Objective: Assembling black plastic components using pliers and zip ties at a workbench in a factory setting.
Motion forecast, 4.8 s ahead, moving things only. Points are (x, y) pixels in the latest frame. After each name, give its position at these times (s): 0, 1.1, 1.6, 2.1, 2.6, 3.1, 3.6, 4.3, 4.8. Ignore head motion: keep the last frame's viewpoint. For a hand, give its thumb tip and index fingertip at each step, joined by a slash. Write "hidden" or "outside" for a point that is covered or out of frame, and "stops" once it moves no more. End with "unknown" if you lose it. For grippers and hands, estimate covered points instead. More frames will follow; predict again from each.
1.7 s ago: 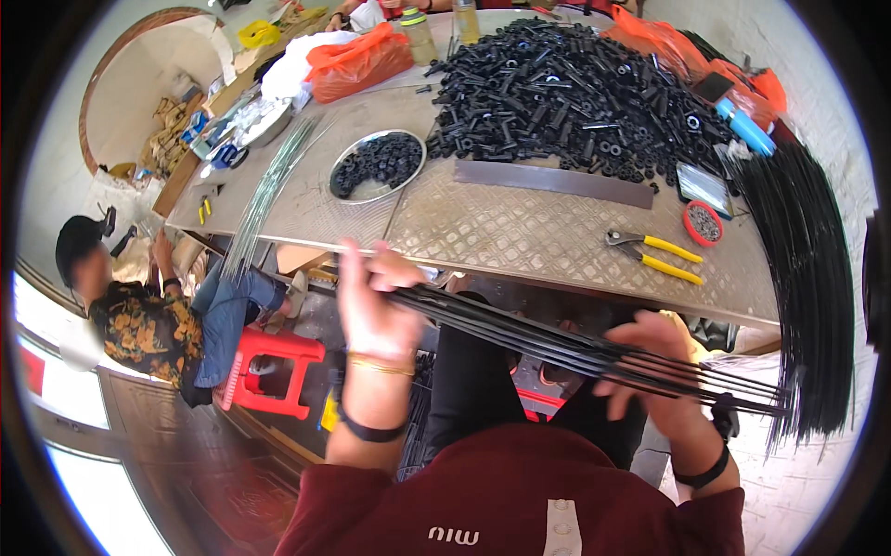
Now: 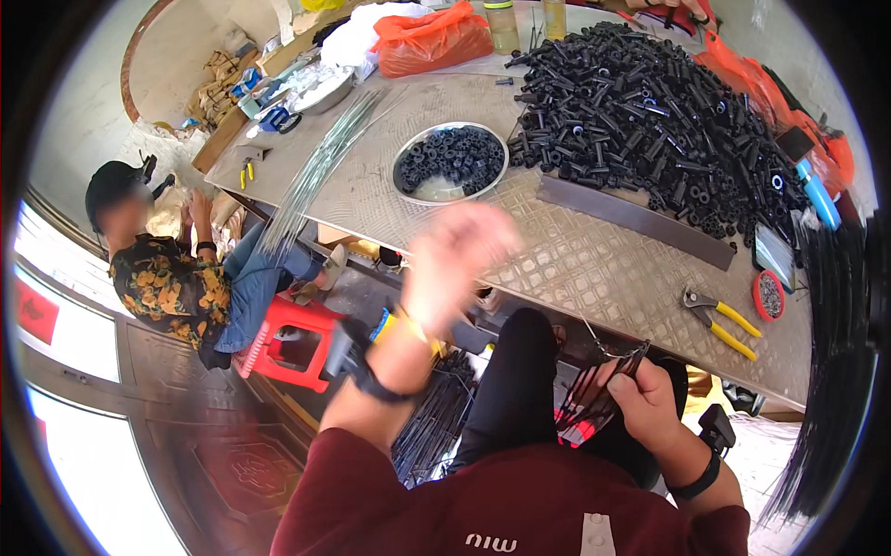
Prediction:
wired bundle of black umbrella ribs: (596, 389) (597, 412) (602, 417) (604, 396) (599, 365) (619, 375) (618, 393) (609, 418) (567, 435)
round black plastic hub: hidden (510, 238) (517, 240) (548, 236) (589, 301) (604, 312) (607, 335) (611, 377) (604, 438)
left hand: (514, 250)/(510, 239) (496, 243)/(502, 235) (510, 249)/(521, 231) (547, 243)/(550, 231) (585, 271)/(590, 276) (592, 319)/(599, 299) (599, 360)/(619, 321) (599, 404)/(646, 313) (574, 435)/(672, 361)
right hand: (607, 381)/(595, 381) (590, 419)/(583, 406) (591, 428)/(584, 414) (598, 391)/(587, 385) (595, 344)/(584, 355) (602, 351)/(594, 357) (601, 372)/(578, 364) (596, 397)/(579, 406) (537, 447)/(532, 417)

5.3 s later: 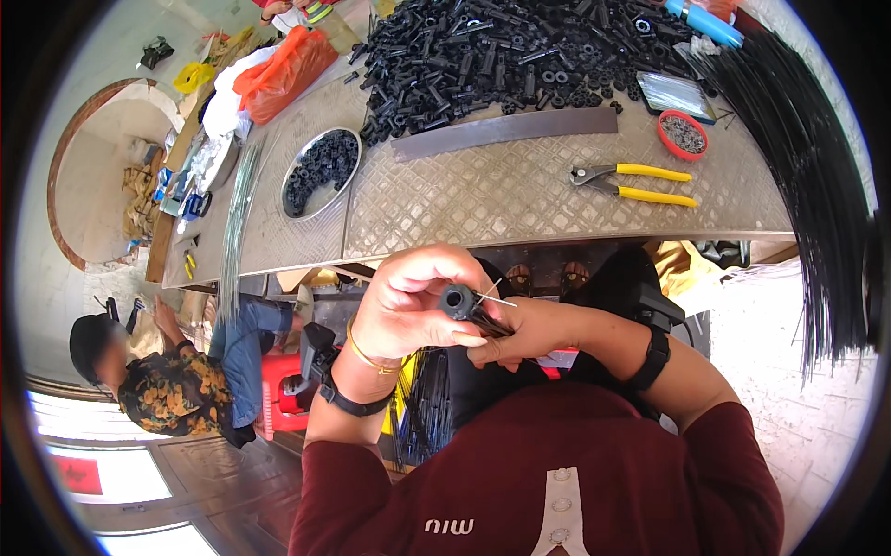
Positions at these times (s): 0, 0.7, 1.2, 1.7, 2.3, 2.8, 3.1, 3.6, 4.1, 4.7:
wired bundle of black umbrella ribs: (487, 322) (500, 301) (507, 316) (534, 313) (517, 322) (513, 313) stops
round black plastic hub: (455, 300) (469, 283) (492, 290) (524, 297) (501, 284) (488, 268) (488, 261) (497, 268) (504, 293) (500, 293)
yellow-handled pliers: (629, 182) (629, 182) (629, 182) (629, 182) (624, 178) (601, 241) (590, 234) (597, 285) (603, 322) (594, 317)
left hand: (471, 353)/(483, 291) (504, 289)/(483, 275) (517, 302)/(507, 286) (546, 304)/(538, 289) (486, 296)/(545, 275) (466, 266)/(527, 258) (466, 260)/(523, 251) (513, 274)/(534, 242) (557, 336)/(557, 278) (548, 345)/(552, 276)
right hand: (468, 358)/(487, 363) (508, 324)/(498, 259) (524, 286)/(530, 284) (557, 286)/(560, 280) (643, 213)/(653, 194) (650, 219)/(638, 207) (641, 210)/(628, 194) (634, 313)/(629, 294) (649, 372)/(605, 315) (621, 353)/(597, 324)

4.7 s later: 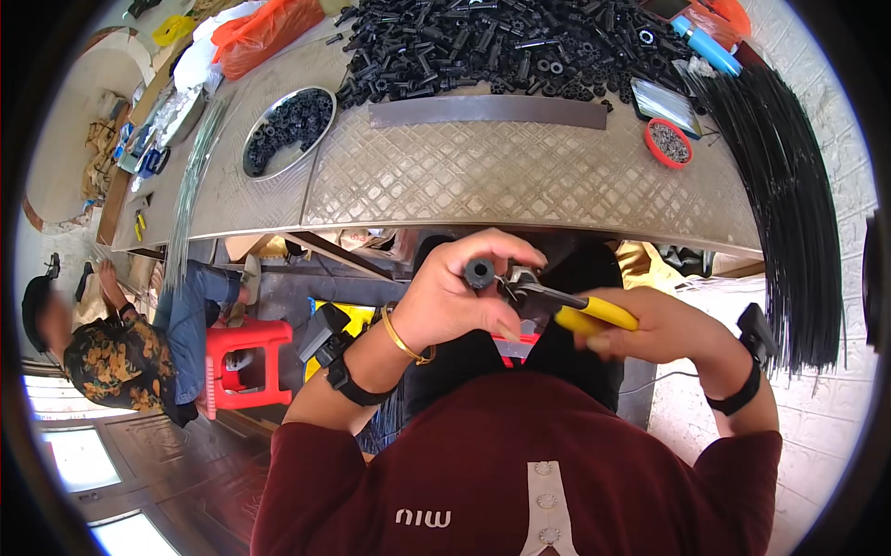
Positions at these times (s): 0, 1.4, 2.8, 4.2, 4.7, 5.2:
wired bundle of black umbrella ribs: (493, 295) (474, 297) (505, 265) (489, 287) (496, 299) (503, 307)
round black plastic hub: (479, 272) (461, 273) (460, 235) (453, 255) (469, 272) (479, 282)
yellow-handled pliers: (571, 307) (537, 331) (653, 117) (532, 209) (524, 227) (528, 216)
left hand: (527, 333)/(534, 260) (442, 282)/(518, 274) (462, 247)/(492, 236) (519, 275)/(474, 193) (521, 303)/(495, 209) (466, 270)/(498, 219)
right hand: (596, 346)/(573, 314) (579, 337)/(563, 370) (667, 145)/(665, 129) (514, 268)/(515, 250) (513, 281)/(513, 286) (504, 261)/(494, 272)

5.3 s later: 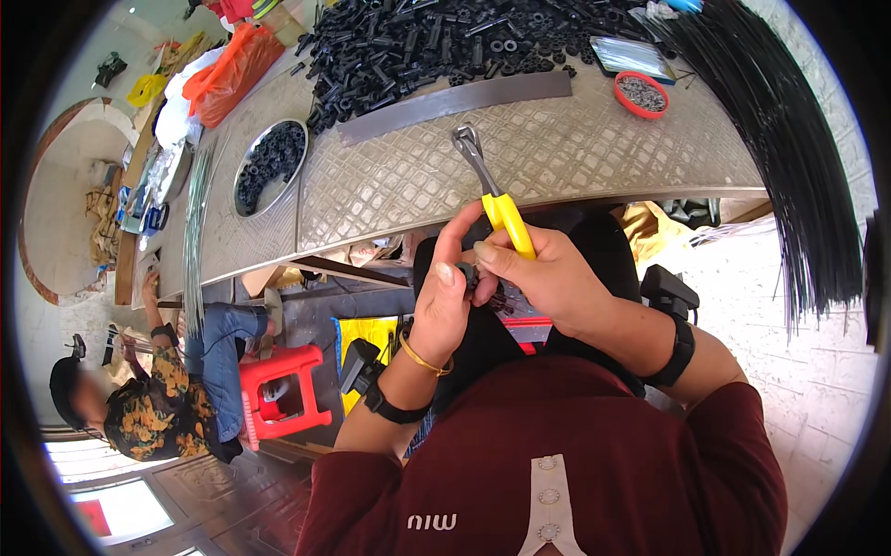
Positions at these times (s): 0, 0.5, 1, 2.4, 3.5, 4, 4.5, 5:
wired bundle of black umbrella ribs: (493, 296) (491, 299) (489, 301) (480, 296) (473, 287) (435, 286) (207, 396) (349, 397)
round black plastic hub: (465, 275) (463, 279) (463, 281) (426, 274) (423, 262) (368, 320) (343, 347) (329, 363)
yellow-handled pliers: (496, 200) (493, 204) (485, 213) (518, 259) (506, 262) (527, 224) (596, 120) (600, 137)
left hand: (442, 267)/(476, 210) (439, 267)/(477, 213) (440, 267)/(472, 215) (412, 242)/(481, 233) (406, 221)/(472, 231) (372, 215)/(425, 195) (109, 406)/(122, 390) (338, 370)/(320, 358)
right hand: (484, 251)/(479, 264) (482, 254)/(479, 264) (479, 269)/(481, 268) (557, 267)/(545, 240) (543, 278)/(538, 259) (577, 235)/(571, 211) (615, 126)/(603, 103) (636, 169)/(619, 141)

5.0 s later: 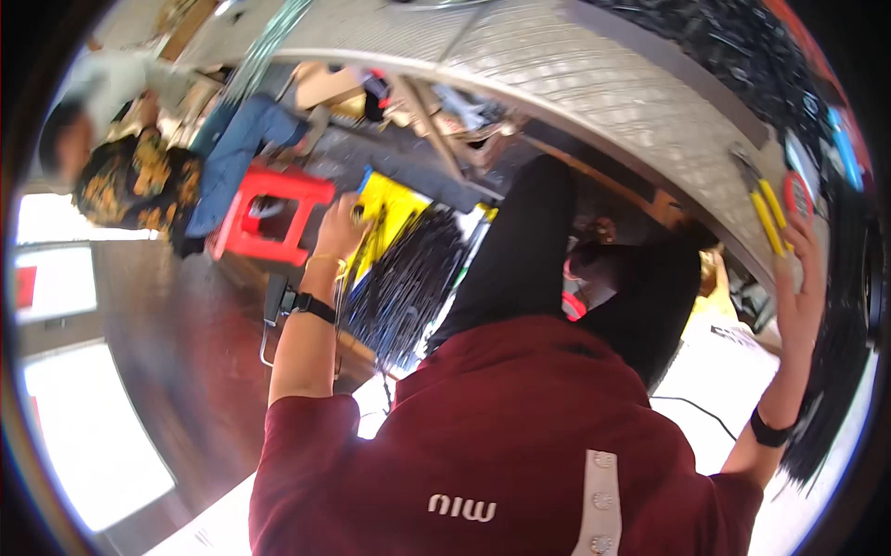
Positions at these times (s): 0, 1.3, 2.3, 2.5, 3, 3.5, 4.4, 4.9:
left hand: (363, 224)/(351, 201) (659, 98)/(663, 97) (793, 184)/(788, 199) (807, 357)/(799, 340) (786, 431)/(773, 426) (738, 420)/(726, 415) (784, 421)/(774, 418) outside
right hand: (780, 260)/(785, 232) (827, 326)/(838, 321) (512, 268)/(503, 246) (519, 283)/(510, 263) (507, 280)/(498, 265) (523, 189)/(516, 176) (617, 384)/(602, 365) (844, 347)/(851, 347)

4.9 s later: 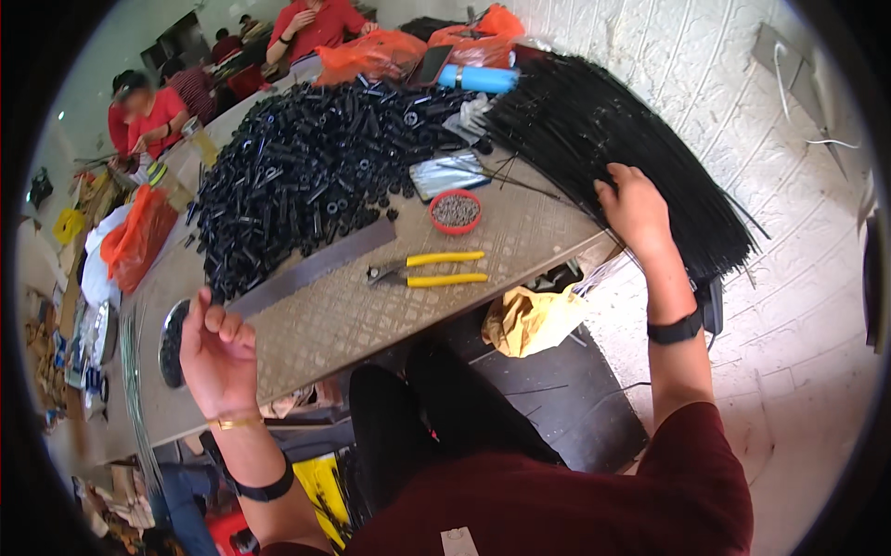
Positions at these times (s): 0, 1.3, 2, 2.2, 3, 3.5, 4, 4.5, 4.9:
loose bunch of black umbrella ribs: hidden hidden (627, 157) (625, 171) (609, 85) (597, 0) (542, 50) (246, 264) (272, 344)
left hand: (194, 304)/(206, 288) (238, 302)/(245, 293) (247, 311)/(255, 301) (243, 316)/(250, 307) (249, 310)/(254, 305) (236, 316)/(242, 308) (212, 324)/(220, 301) (251, 319)/(192, 229) (359, 392)/(358, 365)
right hand: (602, 186)/(611, 170) (631, 96)/(643, 97) (603, 148)/(615, 146) (607, 168)/(618, 165) (611, 89)/(624, 94) outside (530, 103)/(534, 108) (428, 317)/(419, 299) (406, 376)/(394, 344)

